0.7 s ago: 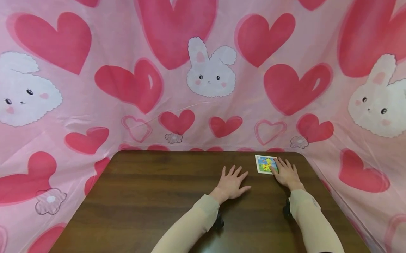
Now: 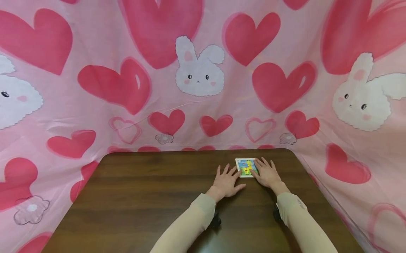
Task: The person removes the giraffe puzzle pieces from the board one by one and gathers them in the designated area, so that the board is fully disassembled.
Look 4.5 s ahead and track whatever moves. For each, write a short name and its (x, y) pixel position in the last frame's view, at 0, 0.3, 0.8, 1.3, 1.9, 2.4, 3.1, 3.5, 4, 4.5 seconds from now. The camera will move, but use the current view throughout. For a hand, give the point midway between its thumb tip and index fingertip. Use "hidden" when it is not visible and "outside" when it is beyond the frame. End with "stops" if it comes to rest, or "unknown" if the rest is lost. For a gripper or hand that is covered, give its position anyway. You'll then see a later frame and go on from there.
giraffe puzzle board: (247, 168) (242, 170) (233, 174) (221, 177) (213, 179) (204, 181) (189, 182) (181, 182) (175, 183) (174, 182)
blue and white corner puzzle piece: (240, 162) (236, 165) (226, 168) (215, 171) (206, 172) (198, 174) (183, 175) (175, 176) (169, 177) (168, 176)
blue and yellow giraffe-head puzzle piece: (247, 162) (243, 165) (233, 168) (222, 171) (213, 172) (205, 174) (190, 175) (182, 176) (176, 177) (175, 176)
left hand: (245, 179) (242, 182) (230, 187) (218, 192) (209, 194) (200, 195) unknown
right hand: (253, 167) (248, 169) (239, 174) (228, 177) (218, 179) (210, 181) (195, 183) (185, 184) (179, 184) (186, 177)

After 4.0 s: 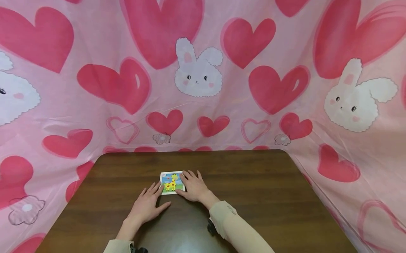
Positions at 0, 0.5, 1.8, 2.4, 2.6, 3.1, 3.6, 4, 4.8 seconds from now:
left hand: (167, 197) (164, 189) (163, 185) (165, 184) (167, 184) (166, 183) (162, 183) stops
right hand: (177, 184) (184, 177) (177, 178) (177, 177) (177, 177) (177, 177) (170, 178) (168, 178) (166, 177)

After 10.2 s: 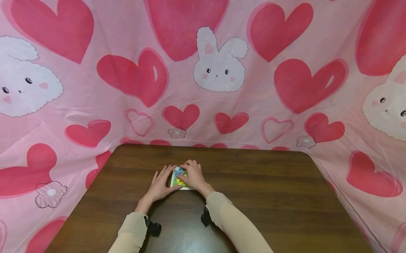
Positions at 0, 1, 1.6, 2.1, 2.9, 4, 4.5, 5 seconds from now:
blue and white corner puzzle piece: (180, 171) (189, 162) (206, 158) (221, 158) (231, 161) (226, 160) stops
right hand: (176, 173) (186, 163) (205, 161) (220, 161) (230, 163) (227, 162) (224, 160) (197, 171)

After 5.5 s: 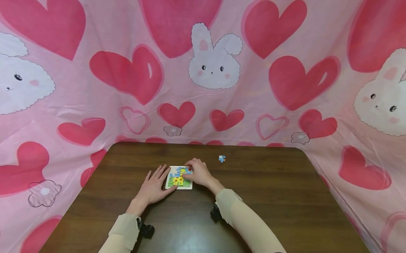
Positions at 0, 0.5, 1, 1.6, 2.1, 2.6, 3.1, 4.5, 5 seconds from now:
blue and yellow giraffe-head puzzle piece: (181, 171) (182, 170) (182, 171) (182, 171) (184, 169) (187, 166) (195, 167) (219, 161) (235, 158)
right hand: (182, 172) (181, 174) (181, 174) (181, 174) (183, 171) (187, 169) (194, 168) (222, 163) (236, 159)

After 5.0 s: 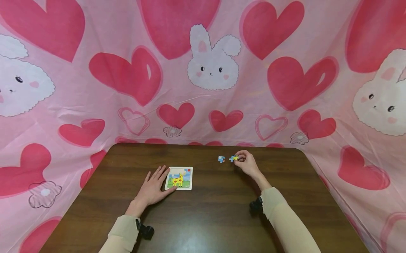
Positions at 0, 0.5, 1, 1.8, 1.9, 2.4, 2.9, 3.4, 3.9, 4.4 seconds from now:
blue and yellow giraffe-head puzzle piece: (234, 159) (243, 158) (244, 159) stops
right hand: (235, 160) (245, 160) (246, 160) (249, 161) (250, 160) (241, 157) (217, 163) (196, 168) (186, 172) (183, 175)

